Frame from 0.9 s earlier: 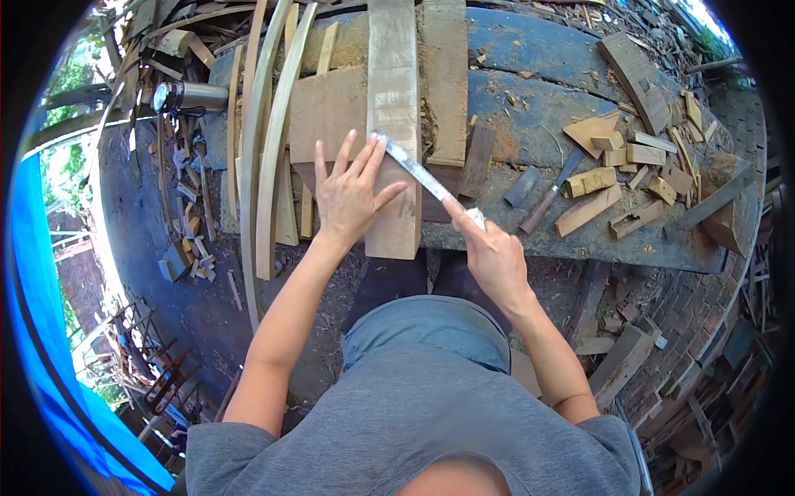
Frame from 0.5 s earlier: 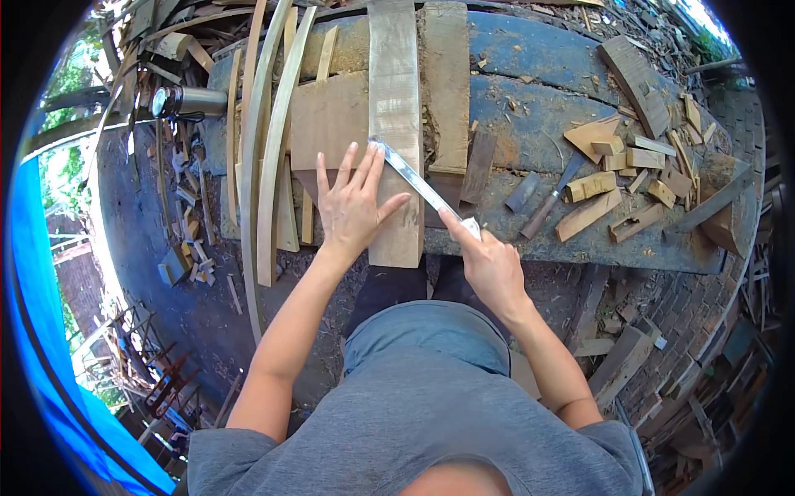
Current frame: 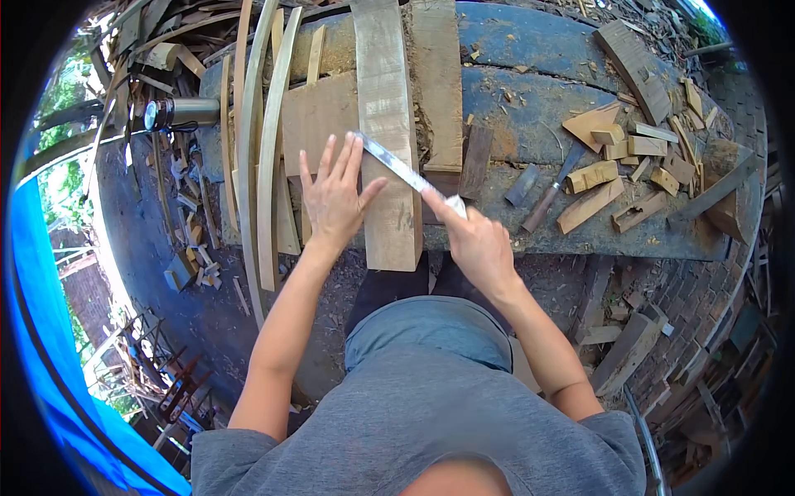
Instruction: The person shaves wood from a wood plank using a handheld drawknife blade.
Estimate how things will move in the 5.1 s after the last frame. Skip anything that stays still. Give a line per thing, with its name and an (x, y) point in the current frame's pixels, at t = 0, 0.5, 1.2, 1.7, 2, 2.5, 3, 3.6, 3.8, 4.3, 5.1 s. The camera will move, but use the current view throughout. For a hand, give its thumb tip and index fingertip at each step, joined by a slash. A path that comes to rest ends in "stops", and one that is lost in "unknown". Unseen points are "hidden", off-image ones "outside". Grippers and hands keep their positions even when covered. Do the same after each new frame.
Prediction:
long metal drawknife blade: (410, 176) (410, 148) (398, 118) (402, 116) (403, 90) (402, 72) (404, 69) (408, 102) (422, 128) (425, 116) (408, 61)
left hand: (386, 179)/(357, 137) (387, 154)/(359, 112) (385, 114)/(352, 78) (392, 108)/(357, 74) (390, 84)/(356, 53) (383, 71)/(356, 44) (384, 71)/(357, 42) (388, 102)/(363, 66) (404, 131)/(380, 91) (410, 109)/(385, 72) (392, 48)/(366, 22)
right hand: (453, 225)/(427, 190) (451, 196)/(427, 164) (436, 165)/(412, 133) (441, 164)/(419, 132) (434, 131)/(413, 97) (437, 111)/(416, 83) (435, 105)/(416, 77) (442, 146)/(423, 116) (458, 179)/(441, 147) (455, 162)/(442, 131) (437, 103)/(424, 76)

